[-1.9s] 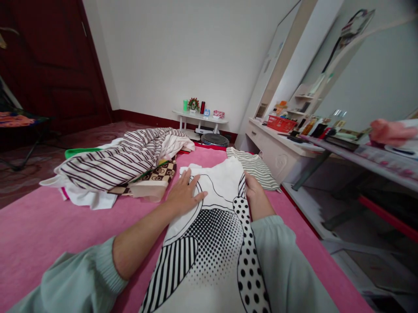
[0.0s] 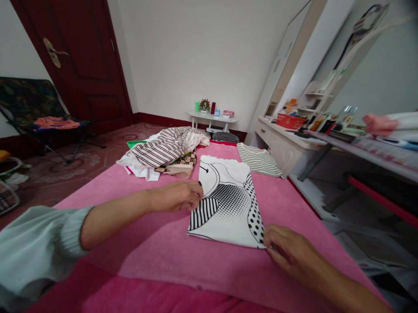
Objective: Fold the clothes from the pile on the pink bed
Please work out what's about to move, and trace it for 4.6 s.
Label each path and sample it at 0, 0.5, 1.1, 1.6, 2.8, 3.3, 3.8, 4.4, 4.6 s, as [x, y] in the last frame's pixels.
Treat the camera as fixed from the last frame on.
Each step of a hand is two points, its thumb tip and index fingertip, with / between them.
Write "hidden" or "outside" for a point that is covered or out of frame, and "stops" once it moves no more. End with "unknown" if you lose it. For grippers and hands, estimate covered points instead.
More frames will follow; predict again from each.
white shirt with black graphic print: [226, 198] [226, 198] [226, 202] [225, 201] [219, 192] [219, 193] [227, 159] [236, 202] [236, 203]
left hand: [195, 205]/[192, 213] [198, 214]/[197, 216] [221, 183]/[218, 170] [216, 171]/[212, 161] [215, 218]/[218, 208] [215, 192]/[216, 186] [255, 189]/[259, 189] [222, 196]/[226, 193] [214, 186]/[213, 174]

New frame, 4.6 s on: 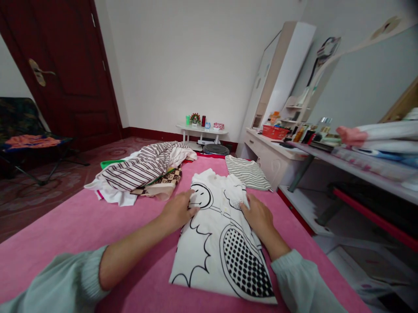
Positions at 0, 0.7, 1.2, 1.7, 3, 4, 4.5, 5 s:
white shirt with black graphic print: [221, 226] [227, 228] [228, 225] [231, 228] [250, 174] [244, 174] [243, 170] [246, 176]
left hand: [196, 207]/[196, 193] [215, 228]/[221, 219] [213, 229]/[224, 234] [237, 183]/[239, 173] [209, 177]/[208, 172] [209, 181]/[209, 174] [210, 183]/[211, 177] [218, 197]/[213, 187]
right hand: [242, 203]/[246, 195] [232, 202]/[229, 194] [221, 206]/[221, 197] [222, 207]/[226, 190] [255, 169]/[259, 169] [248, 174]/[252, 170] [235, 180]/[238, 174] [232, 190]/[238, 184]

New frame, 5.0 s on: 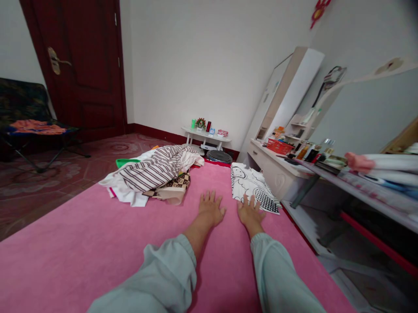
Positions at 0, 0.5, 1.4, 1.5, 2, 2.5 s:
white T-shirt with dark brown stripes: [153, 169] [153, 169] [161, 172] [171, 176] [220, 226] [217, 222]
left hand: [227, 207]/[221, 196] [224, 212]/[221, 201] [180, 175]/[183, 171] [194, 179]/[197, 175] [219, 206]/[221, 204] [207, 206]/[206, 203]
right hand: [240, 201]/[246, 195] [227, 205]/[227, 199] [228, 205]/[227, 200] [228, 204]/[227, 200] [234, 197]/[231, 199] [227, 211]/[227, 205]

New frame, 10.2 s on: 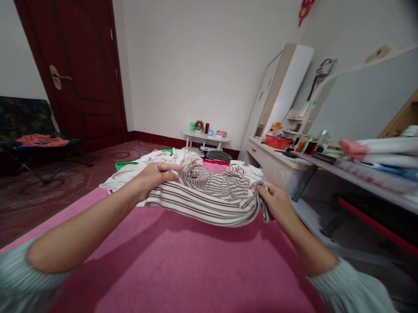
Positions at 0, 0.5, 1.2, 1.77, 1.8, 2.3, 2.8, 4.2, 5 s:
white T-shirt with dark brown stripes: [210, 197] [211, 236] [223, 224] [225, 221] [226, 221] [226, 220] [225, 217] [212, 226] [211, 218]
left hand: [181, 178]/[183, 169] [172, 233]/[170, 227] [219, 201]/[215, 190] stops
right hand: [257, 187]/[255, 194] [270, 255]/[260, 247] [246, 179]/[250, 175] [247, 173]/[248, 169] [249, 173]/[250, 169] [228, 175]/[232, 166] [223, 173]/[229, 165] [221, 192]/[220, 188] [220, 192]/[222, 187]

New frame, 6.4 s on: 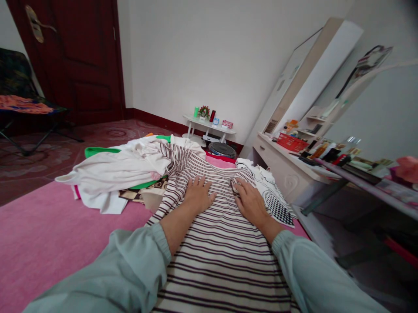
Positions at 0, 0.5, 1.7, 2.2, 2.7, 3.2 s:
white T-shirt with dark brown stripes: [222, 230] [226, 230] [219, 255] [219, 255] [215, 262] [223, 259]
right hand: [239, 197]/[234, 187] [262, 180]/[256, 176] [286, 251]/[282, 239] outside outside outside/[318, 301]

